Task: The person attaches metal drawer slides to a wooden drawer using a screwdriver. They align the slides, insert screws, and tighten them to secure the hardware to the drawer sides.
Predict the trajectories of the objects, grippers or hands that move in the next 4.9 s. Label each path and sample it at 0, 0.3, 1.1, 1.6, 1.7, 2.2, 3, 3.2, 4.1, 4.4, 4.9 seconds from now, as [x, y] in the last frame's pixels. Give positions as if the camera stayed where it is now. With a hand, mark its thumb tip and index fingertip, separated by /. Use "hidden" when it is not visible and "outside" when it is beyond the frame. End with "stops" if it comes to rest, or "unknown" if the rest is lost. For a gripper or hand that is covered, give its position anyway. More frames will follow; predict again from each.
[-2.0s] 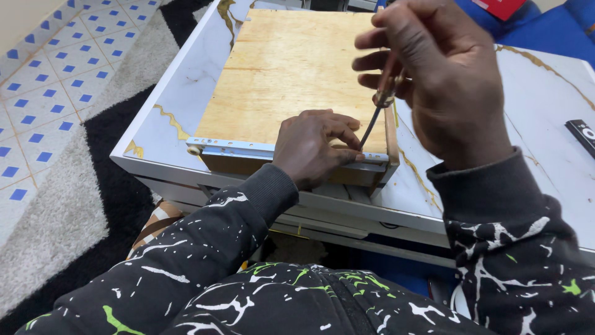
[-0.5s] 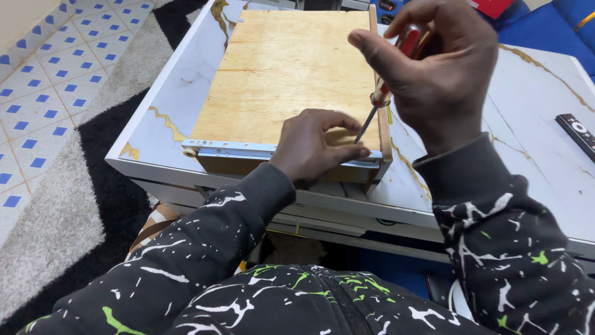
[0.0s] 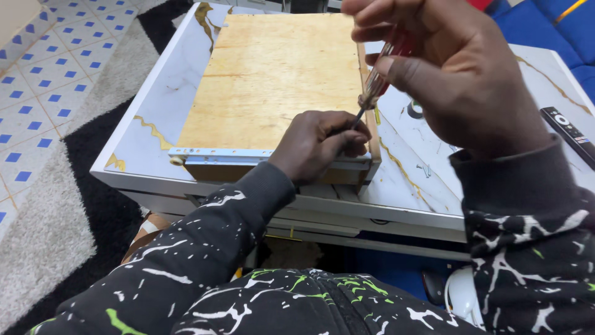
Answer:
white metal drawer slide: [265, 156] [286, 157] [286, 157] [286, 157] [286, 157] [286, 157] [286, 157] [286, 157] [258, 154] stops
left hand: [356, 136]/[366, 136] [363, 135]/[374, 109] [381, 111]/[389, 97] [370, 97]/[388, 91] [371, 97]/[393, 91] [371, 110]/[375, 105] [358, 119]/[367, 123] [356, 129]/[366, 125] [341, 157]/[330, 143] [341, 153]/[332, 150] [343, 156]/[336, 151]
right hand: [385, 61]/[376, 27] [362, 53]/[395, 38] [370, 55]/[378, 32] [380, 57]/[371, 27] [376, 65]/[369, 35] [359, 76]/[376, 34] [374, 79]/[369, 31] [371, 80]/[365, 36] [360, 101]/[372, 52] [343, 78]/[381, 21] [363, 94]/[365, 36]

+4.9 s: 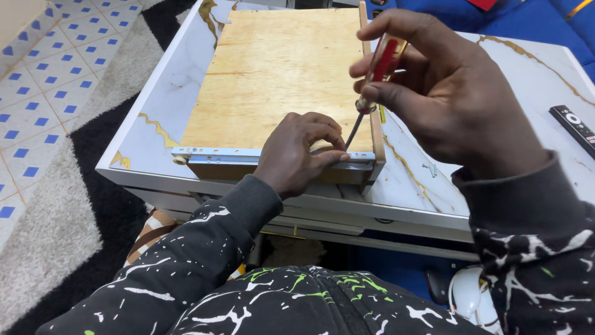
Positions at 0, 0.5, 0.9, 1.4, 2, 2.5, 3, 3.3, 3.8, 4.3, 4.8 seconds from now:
red-handled screwdriver: [374, 88] [379, 88] [371, 94] [372, 90] [379, 90] [380, 89] [380, 92] [350, 101] [375, 96] [423, 84] [427, 179]
white metal drawer slide: [258, 155] [258, 157] [258, 157] [259, 157] [260, 156] [262, 151] [264, 155] [262, 155] [261, 152] [265, 156] [281, 158]
left hand: [346, 157]/[339, 152] [346, 158]/[339, 154] [348, 159]/[340, 153] [349, 159]/[339, 154] [348, 164]/[335, 154] [348, 159]/[340, 134] [353, 149]/[345, 143] [344, 146]/[346, 144] [353, 161]/[348, 143] [351, 164]/[345, 142] [318, 127]/[308, 115]
right hand: [368, 96]/[372, 36] [354, 85]/[377, 29] [362, 90]/[371, 39] [375, 84]/[376, 19] [359, 81]/[383, 39] [374, 92]/[379, 41] [376, 59]/[391, 68] [345, 48]/[332, 52] [388, 22]/[379, 21] outside [389, 145]/[391, 146]

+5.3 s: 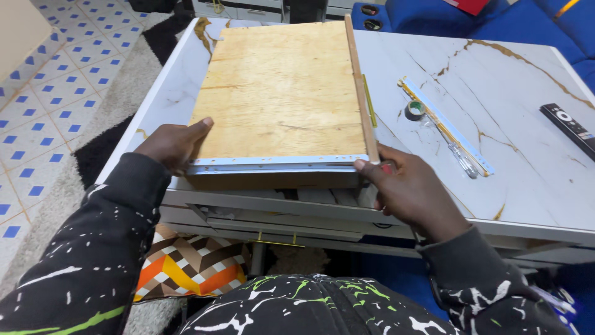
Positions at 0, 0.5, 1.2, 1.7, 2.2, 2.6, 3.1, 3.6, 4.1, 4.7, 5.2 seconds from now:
red-handled screwdriver: [390, 169] [426, 173] [401, 193] [391, 152] [356, 133] [373, 158] [384, 200] [440, 160] [407, 199] [398, 229] [447, 195]
wooden drawer: [279, 98] [287, 111] [276, 110] [266, 120] [254, 129] [264, 134] [294, 119] [288, 121] [277, 129] [281, 138] [278, 137]
white metal drawer slide: [277, 165] [301, 179] [262, 186] [237, 199] [217, 197] [180, 178] [185, 118] [181, 125] [178, 107] [183, 107] [185, 103]
left hand: [210, 123]/[199, 155] [223, 155]/[217, 181] [204, 107]/[198, 127] [209, 111]/[173, 109] [210, 189]/[234, 196] [169, 166]/[189, 168] [189, 111]/[186, 128] [327, 185]/[309, 158] [281, 162]/[273, 154] [262, 177]/[260, 166] [340, 167]/[334, 154]
right hand: [352, 161]/[357, 151] [387, 157]/[389, 142] [360, 191]/[367, 200] [359, 118]/[360, 117] [350, 122]/[347, 123] [354, 156]/[360, 164] [348, 197]/[363, 206] [396, 165]/[417, 141] [365, 206]/[390, 205] [352, 236]/[379, 231] [407, 186]/[414, 191]

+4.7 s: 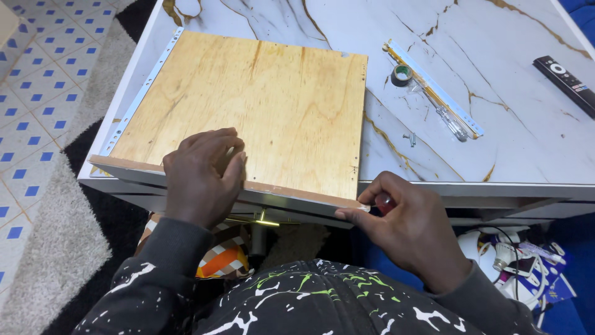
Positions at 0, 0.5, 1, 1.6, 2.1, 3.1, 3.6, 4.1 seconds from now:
red-handled screwdriver: [385, 205] [437, 165] [463, 101] [424, 35] [422, 71] [438, 141] [457, 132] [486, 112]
wooden drawer: [253, 116] [251, 116] [245, 107] [250, 111] [247, 101] [232, 114] stops
white metal drawer slide: [145, 90] [148, 86] [143, 79] [155, 81] [153, 79] [133, 90] stops
left hand: [241, 159]/[239, 148] [324, 143]/[318, 130] [354, 132]/[347, 87] [370, 141]/[367, 97] [375, 131]/[366, 92] [313, 99]/[316, 88] [309, 127]/[311, 111] [309, 122]/[310, 113]
right hand: [338, 214]/[366, 207] [395, 158]/[404, 163] [447, 50]/[450, 60] outside [409, 41]/[408, 53] [415, 155]/[427, 152] [433, 141]/[446, 146] [467, 121]/[475, 124]

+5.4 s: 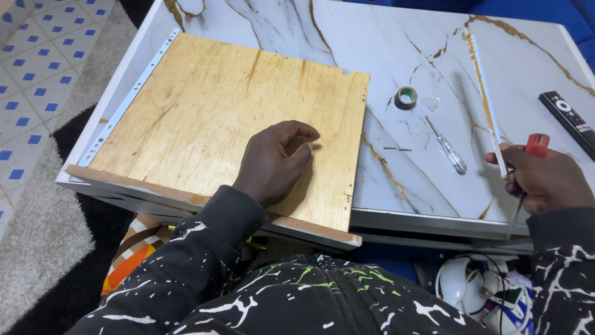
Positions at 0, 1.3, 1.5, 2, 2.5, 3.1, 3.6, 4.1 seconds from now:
red-handled screwdriver: [530, 169] [437, 180] [381, 183] [410, 161] [402, 159] [483, 138] [446, 98] [471, 96]
white metal drawer slide with yellow stains: [486, 102] [399, 118] [337, 91] [343, 112] [332, 109] [330, 114] [306, 111] [298, 111]
clear-handled tester screwdriver: [448, 149] [448, 149] [448, 149] [448, 149] [448, 149] [479, 130] [492, 137] [492, 137]
left hand: [308, 147]/[311, 137] [367, 138]/[360, 133] [364, 134]/[355, 139] [341, 171]/[308, 144] [330, 165]/[297, 140] [330, 165]/[296, 145] [311, 126]/[302, 150] [305, 119]/[305, 142]
right hand: [503, 148]/[502, 157] [406, 173]/[405, 163] [342, 192]/[355, 169] [390, 173]/[395, 170] [384, 171]/[390, 164] [462, 146]/[466, 150] [427, 112]/[440, 105] [450, 107]/[454, 110]

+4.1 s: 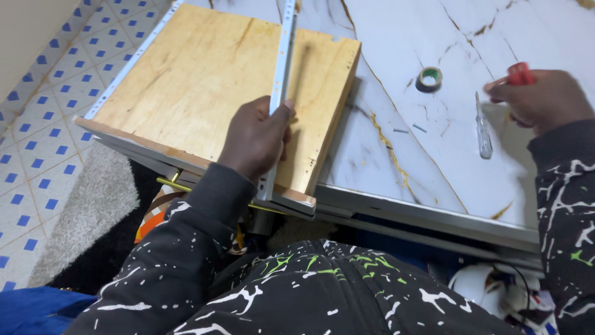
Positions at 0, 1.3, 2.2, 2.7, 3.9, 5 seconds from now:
red-handled screwdriver: [521, 76] [388, 157] [366, 129] [370, 128] [367, 119] [356, 131]
white metal drawer slide with yellow stains: [278, 93] [348, 117] [347, 106] [348, 107] [342, 103] [342, 106]
left hand: [289, 102]/[291, 126] [357, 137]/[360, 118] [345, 163]/[331, 132] [338, 168]/[328, 136] [342, 162]/[325, 131] [321, 173]/[301, 147]
right hand: [491, 91]/[497, 94] [363, 130]/[351, 143] [347, 104]/[344, 115] [349, 100]/[348, 111] [347, 97]/[344, 102] [337, 117]/[332, 115]

